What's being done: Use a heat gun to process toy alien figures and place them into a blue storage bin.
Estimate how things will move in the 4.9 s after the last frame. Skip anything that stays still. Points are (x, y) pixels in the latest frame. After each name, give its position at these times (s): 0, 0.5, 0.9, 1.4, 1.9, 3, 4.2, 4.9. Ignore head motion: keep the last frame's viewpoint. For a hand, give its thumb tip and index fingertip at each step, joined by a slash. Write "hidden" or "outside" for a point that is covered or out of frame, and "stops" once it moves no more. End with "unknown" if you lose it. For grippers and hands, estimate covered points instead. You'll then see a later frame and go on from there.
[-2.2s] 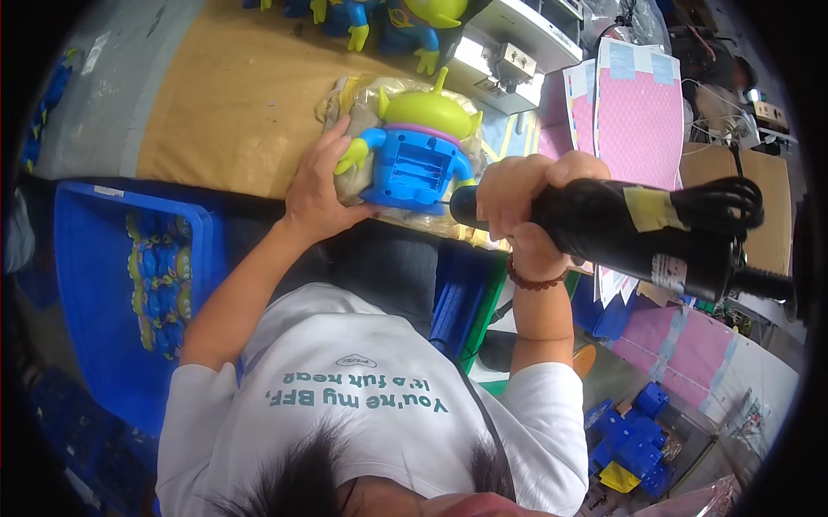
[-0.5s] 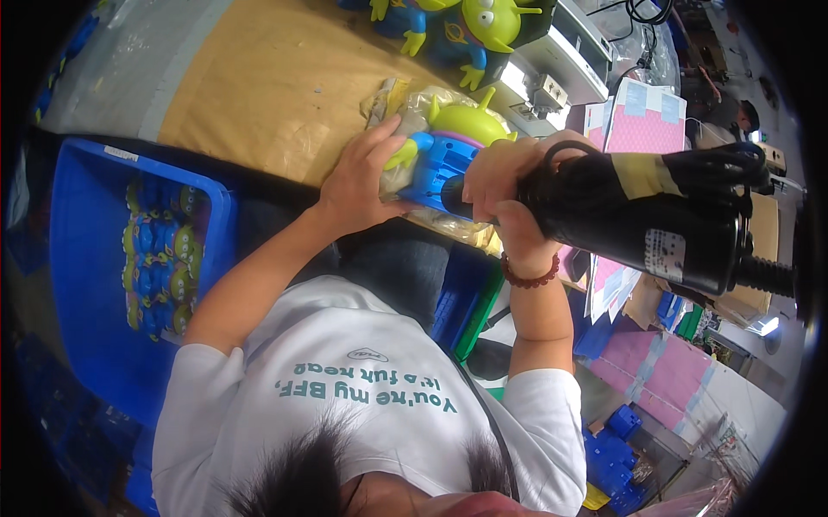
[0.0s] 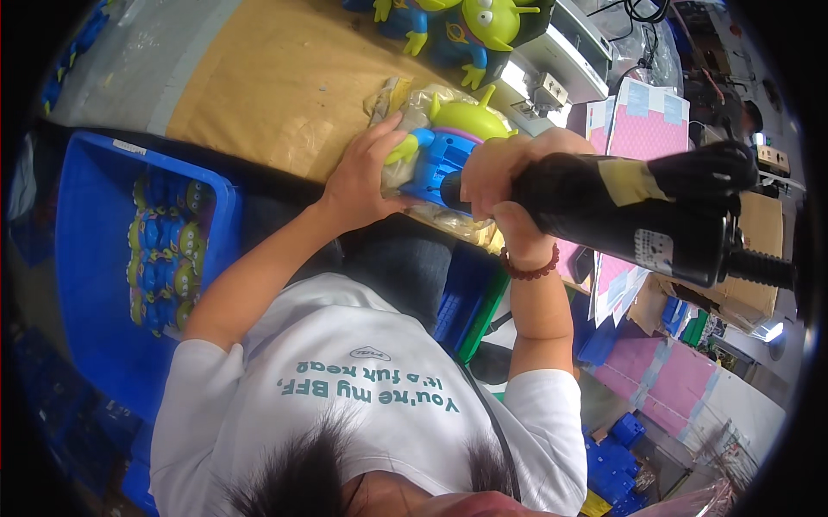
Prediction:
black electric screwdriver: (608, 211) (655, 202) (669, 201) (628, 204) (631, 195) (604, 209) (654, 141) (622, 158)
green and blue alien toy: (453, 153) (459, 151) (176, 49) hidden hidden hidden hidden hidden
green and blue alien toy: hidden hidden hidden (207, 258) (207, 258) (192, 244) (459, 156) (461, 157)
left hand: (412, 200)/(405, 135) (443, 144)/(412, 135) (137, 104)/(154, 93) (51, 120)/(55, 121) (53, 130)/(43, 139) (210, 258)/(191, 233) (420, 213)/(447, 204) (453, 210)/(482, 196)
right hand: (461, 200)/(487, 156) (633, 199)/(658, 154) (690, 190)/(686, 171) (685, 223)/(673, 225) (640, 165)/(635, 173) (617, 183)/(614, 181) (657, 119)/(652, 74) (562, 178)/(601, 127)

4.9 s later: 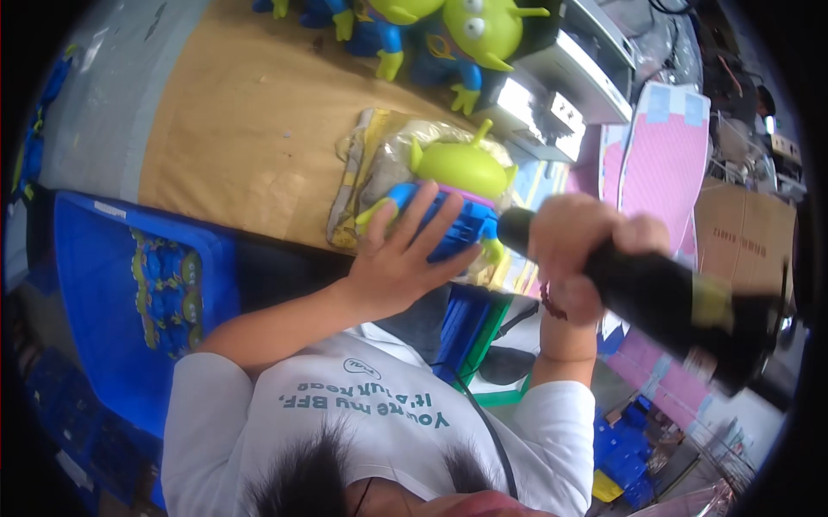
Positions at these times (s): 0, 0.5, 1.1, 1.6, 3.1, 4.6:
black electric screwdriver: (640, 291) (631, 299) (693, 274) (669, 111) (583, 244) (660, 107)
green and blue alien toy: (450, 204) (451, 202) (452, 207) (445, 207) (434, 208) (447, 201)
left hand: (444, 262)/(476, 247) (446, 264)/(474, 249) (425, 265)/(445, 223) (387, 216)/(387, 178) (397, 231)/(387, 175) (398, 246)/(381, 187)
right hand: (558, 304)/(624, 240) (557, 317)/(608, 277) (662, 242)/(703, 200) (666, 84)/(657, 54) (492, 256)/(568, 175) (641, 77)/(633, 82)

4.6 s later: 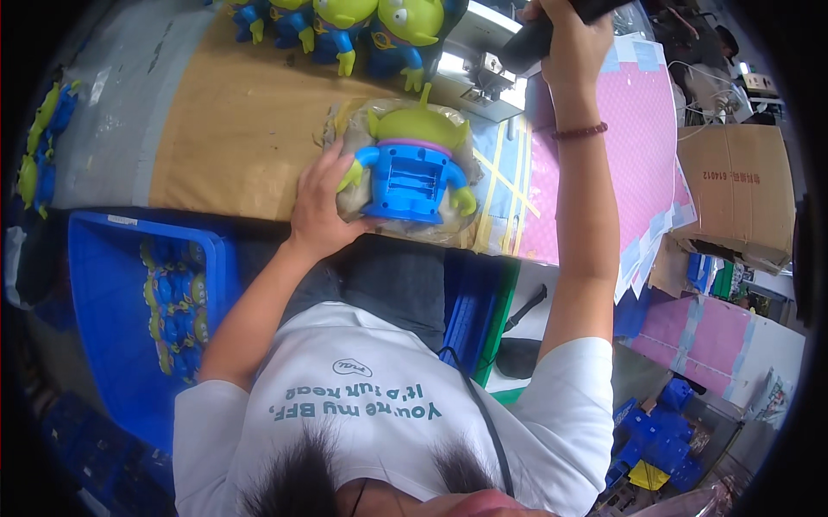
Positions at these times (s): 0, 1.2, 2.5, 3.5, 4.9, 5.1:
black electric screwdriver: (556, 23) (592, 226) (582, 112) (525, 161) (617, 174) (595, 142)
green and blue alien toy: (411, 165) (411, 166) (409, 164) (404, 160) (59, 119) (56, 130)
left hand: (377, 218)/(349, 156) (381, 217)/(350, 160) (380, 216)/(351, 157) (371, 199)/(354, 157) (61, 137)/(61, 142) (59, 150)/(59, 156)
right hand: (529, 6)/(526, 14) (476, 233)/(501, 202) (526, 96)/(531, 28) (384, 208)/(401, 163) (637, 144)/(635, 151) (604, 109)/(604, 121)

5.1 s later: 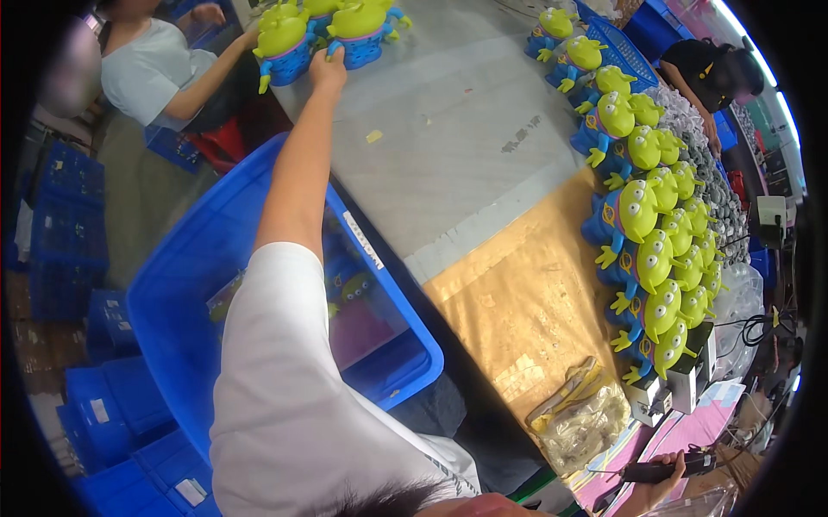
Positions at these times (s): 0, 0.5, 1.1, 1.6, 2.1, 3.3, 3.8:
black electric screwdriver: (666, 468) (664, 473) (659, 464) (651, 477) (682, 484) (680, 481) (667, 487)
green and blue alien toy: (358, 32) (341, 56) hidden hidden hidden hidden hidden
green and blue alien toy: hidden (303, 368) (308, 371) (304, 371) (500, 420) (579, 415) (566, 430)
left hand: (339, 51)/(330, 53) (311, 89)/(291, 77) (309, 380)/(278, 370) (317, 368)/(306, 367) (472, 462)/(528, 420) (580, 455)/(605, 456) (578, 463)/(594, 457)
right hand: (684, 455)/(679, 460) (680, 459)/(679, 456) (678, 451)/(678, 446) (669, 469)/(669, 460) (693, 467)/(700, 457) (666, 469)/(688, 452) (638, 492)/(664, 483)

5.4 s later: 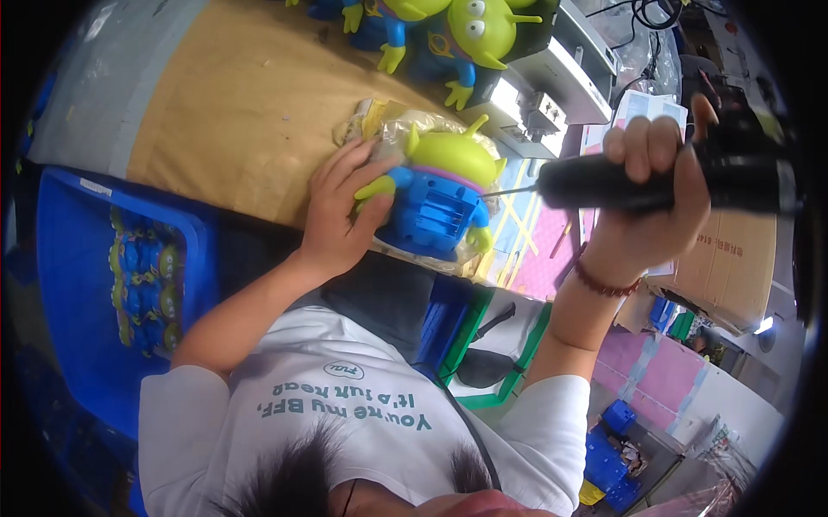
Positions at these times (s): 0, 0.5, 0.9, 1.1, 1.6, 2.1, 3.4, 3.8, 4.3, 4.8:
black electric screwdriver: (660, 184) (617, 204) (563, 178) (567, 195) (564, 175) (607, 189) (634, 287) (612, 332) (625, 309) (655, 105)
left hand: (388, 198)/(390, 160) (394, 201)/(397, 162) (393, 206)/(398, 164) (393, 210)/(399, 166) (380, 217)/(399, 174) (391, 242)/(399, 165) stops
right hand: (691, 162)/(693, 86) (629, 224)/(627, 135) (519, 216)/(583, 134) (511, 248)/(577, 170) (519, 237)/(575, 163) (501, 191)/(569, 133) (581, 272)/(637, 207) (534, 335)/(591, 292) (545, 317)/(599, 261) (633, 80)/(640, 74)

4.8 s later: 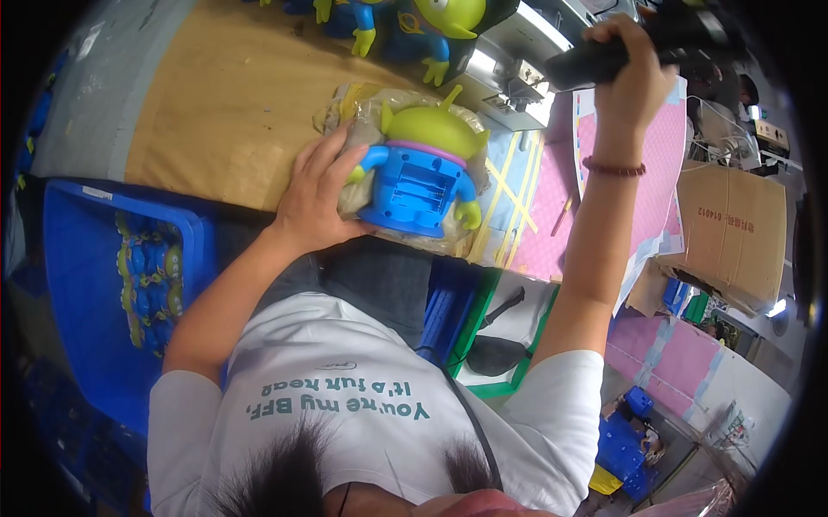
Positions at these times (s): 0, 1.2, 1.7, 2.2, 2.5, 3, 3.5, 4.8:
black electric screwdriver: (634, 54) (539, 280) (568, 222) (659, 215) (616, 209) (591, 197) (594, 174) (588, 202)
green and blue alien toy: (420, 171) (415, 164) (414, 167) (271, 140) (40, 157) hidden hidden hidden
green and blue alien toy: hidden hidden hidden (150, 311) (150, 311) (152, 306) (154, 303) (137, 358)
left hand: (375, 220)/(365, 147) (382, 222)/(368, 147) (374, 199)/(359, 147) (221, 159)/(238, 146) (46, 178)/(49, 179) unknown
right hand: (606, 30)/(614, 24) (424, 283)/(480, 201) (447, 235)/(493, 151) (691, 206)/(686, 193) (632, 184)/(628, 186) (610, 190)/(604, 198) (600, 138)/(598, 146) (607, 193)/(610, 178)

